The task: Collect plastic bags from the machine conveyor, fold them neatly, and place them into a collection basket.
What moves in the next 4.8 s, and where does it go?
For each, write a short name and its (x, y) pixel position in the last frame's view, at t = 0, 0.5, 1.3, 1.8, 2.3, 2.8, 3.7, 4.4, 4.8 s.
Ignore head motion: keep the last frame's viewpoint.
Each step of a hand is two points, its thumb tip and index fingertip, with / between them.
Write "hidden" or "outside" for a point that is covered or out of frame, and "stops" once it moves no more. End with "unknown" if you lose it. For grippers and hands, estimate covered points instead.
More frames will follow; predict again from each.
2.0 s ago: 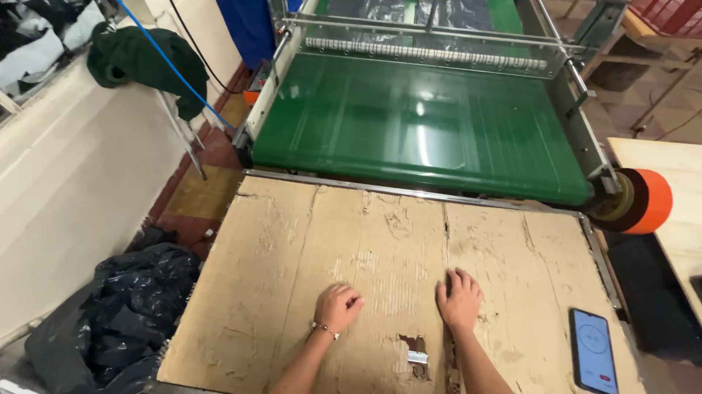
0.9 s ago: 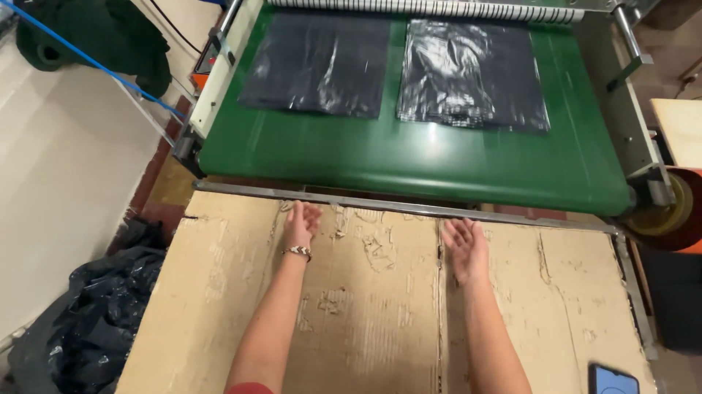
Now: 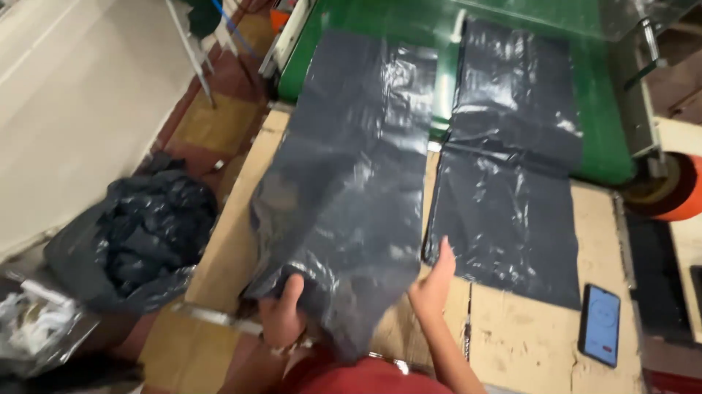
black plastic bag stack: (346, 192) (317, 204) (339, 191) (337, 204) (331, 204) (335, 230) (337, 244) (359, 260) (363, 262)
left hand: (297, 277)/(288, 269) (305, 181)/(297, 161) (255, 273)/(250, 280) (367, 228)/(359, 198) (345, 201)/(342, 189) (265, 184)/(284, 183) (311, 264)/(296, 230) (308, 234)/(312, 257) (315, 241)/(303, 236)
right hand: (410, 266)/(443, 250) (421, 264)/(427, 262) (410, 274)/(418, 263) (397, 173)/(408, 151) (389, 158)/(394, 147) (399, 254)/(401, 253) (366, 244)/(377, 216) (362, 306)/(362, 315) (390, 286)/(386, 292)

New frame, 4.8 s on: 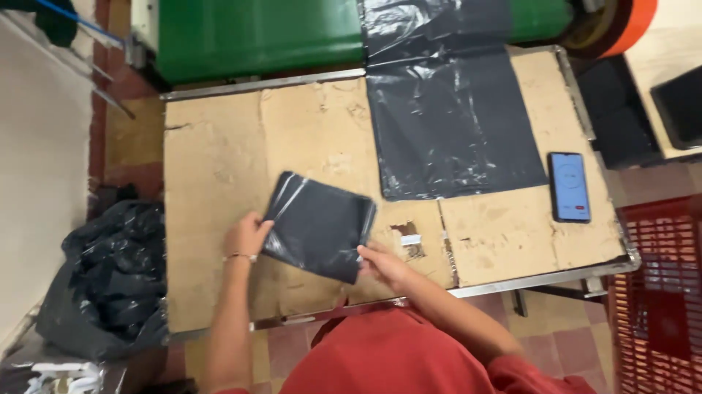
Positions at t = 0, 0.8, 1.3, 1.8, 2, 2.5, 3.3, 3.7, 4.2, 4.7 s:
black plastic bag stack: (319, 227) (271, 226) stops
black plastic bag stack: (450, 77) (437, 68) (434, 68) (431, 58) (432, 57) (441, 59) (421, 163) (414, 166) (417, 169) (417, 160)
left hand: (270, 223)/(259, 222) (433, 211)/(421, 173) (433, 211)/(421, 174) (432, 207)/(419, 171) (437, 209)/(420, 172) (406, 189)/(412, 183) (296, 82)/(341, 88) (349, 125)/(332, 121) (350, 117)/(331, 112) (412, 129)/(414, 125)
right hand: (356, 237)/(355, 244) (500, 136)/(523, 128) (489, 146)/(489, 144) (485, 135)/(486, 143) (482, 134)/(483, 134) (535, 118)/(527, 115) (541, 95)/(527, 101) (481, 98)/(492, 81) (451, 69)/(475, 49) (470, 63)/(475, 53)

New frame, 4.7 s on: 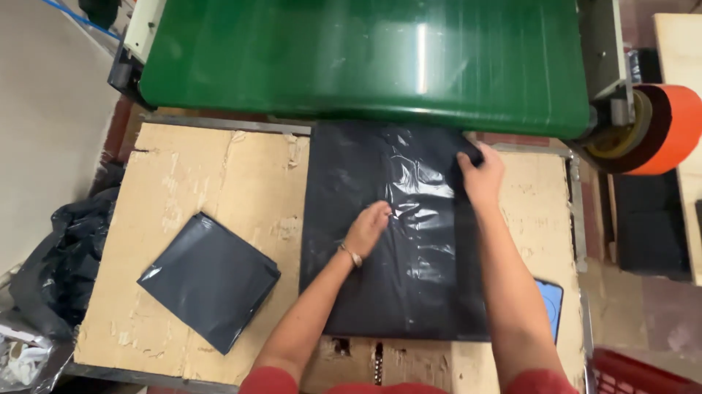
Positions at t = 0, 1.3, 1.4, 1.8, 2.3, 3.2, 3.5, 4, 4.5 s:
black plastic bag stack: (208, 281) (208, 281) (208, 281) (208, 281) (208, 281) (208, 281) (206, 280) (201, 279) (195, 311)
black plastic bag stack: (395, 232) (396, 288) (395, 286) (400, 285) (422, 308) (303, 290) (213, 279) (207, 268) (206, 311)
left hand: (381, 214)/(388, 206) (367, 347)/(366, 346) (373, 348)/(371, 347) (400, 350)/(389, 330) (381, 288)/(376, 286) (233, 315)/(205, 301) (167, 257)/(155, 252) (194, 240)/(172, 225) (207, 299)/(201, 281)
right hand: (461, 157)/(469, 148) (359, 360)/(358, 326) (361, 363)/(361, 330) (360, 349)/(365, 331) (449, 353)/(440, 355) (324, 306)/(329, 292) (254, 297)/(259, 286) (207, 340)/(197, 316) (221, 336)/(256, 275)

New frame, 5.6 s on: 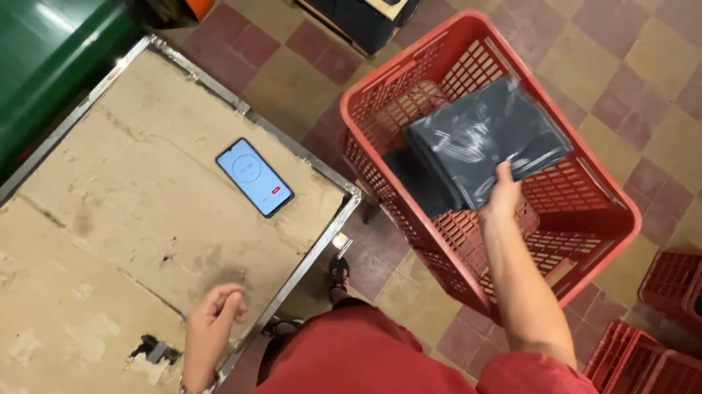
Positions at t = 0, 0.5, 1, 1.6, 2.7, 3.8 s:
black plastic bag stack: (483, 148) (447, 178) hidden hidden hidden hidden
black plastic bag stack: (486, 142) (446, 173) hidden hidden hidden hidden
left hand: (236, 295)/(244, 290) (232, 317)/(236, 310) (138, 376)/(147, 367) outside outside outside
right hand: (504, 161)/(506, 158) (466, 190)/(449, 209) (289, 194)/(291, 197) (74, 217)/(80, 217) (109, 220)/(125, 223) (128, 370)/(123, 358)

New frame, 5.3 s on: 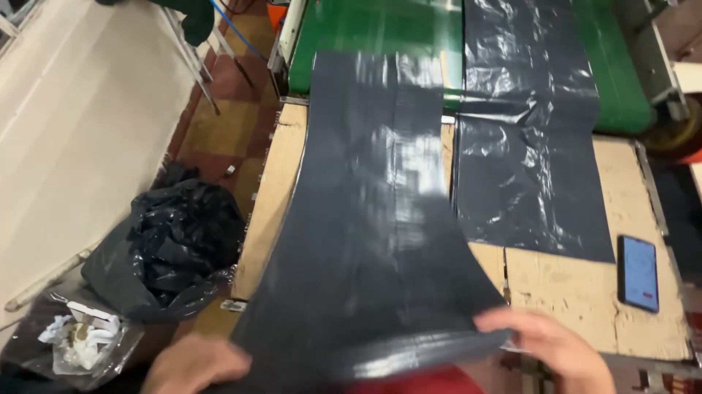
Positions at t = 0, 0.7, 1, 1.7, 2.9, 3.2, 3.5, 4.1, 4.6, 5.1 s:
black plastic bag stack: (373, 219) (369, 186) (369, 182) (367, 180) (364, 230) (363, 244) (368, 255) (333, 244) stops
black plastic bag stack: (529, 120) (529, 120) (529, 120) (529, 120) (529, 120) (529, 120) (529, 120) (529, 120) outside outside
left hand: (236, 370)/(230, 378) (308, 163)/(301, 168) (309, 166)/(301, 170) (364, 169)/(368, 171) (332, 267)/(313, 227) (332, 310)/(324, 308) (327, 223)/(336, 254) (347, 214)/(339, 203) (500, 236)/(504, 224) (517, 233)/(513, 233)
right hand: (514, 334)/(481, 324) (420, 156)/(427, 154) (417, 134)/(433, 127) (403, 132)/(410, 121) (400, 214)/(410, 190) (334, 311)/(333, 280) (390, 298)/(389, 311) (528, 246)/(531, 244) (573, 208)/(609, 200) (581, 208)/(614, 204)

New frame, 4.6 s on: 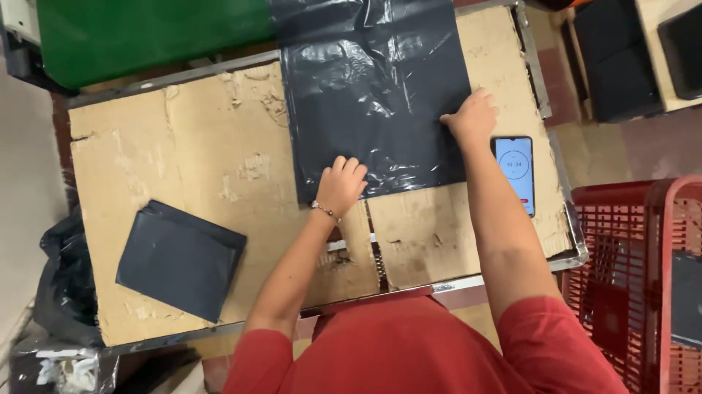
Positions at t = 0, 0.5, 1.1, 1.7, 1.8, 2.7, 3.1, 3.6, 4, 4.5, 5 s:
black plastic bag stack: (375, 82) (375, 77) (375, 56) (347, 151) (338, 231) (350, 159) (345, 156) (359, 191) (359, 194) (349, 194) (387, 223)
left hand: (365, 185)/(362, 172) (372, 182)/(369, 182) (352, 188)/(341, 164) (318, 327)/(316, 321) outside (268, 161)/(254, 161) (310, 155)/(290, 140) (263, 156)/(284, 151) (271, 176)/(241, 170) (316, 251)/(290, 217) (370, 243)/(366, 243)
right hand: (442, 120)/(478, 98) (447, 121)/(483, 102) (426, 152)/(430, 138) (535, 279)/(504, 265) (570, 393)/(547, 350) (386, 39)/(388, 28) (373, 55)/(375, 22) (436, 174)/(415, 168) (411, 243)/(414, 217) (401, 184)/(413, 153) (383, 295)/(365, 282)

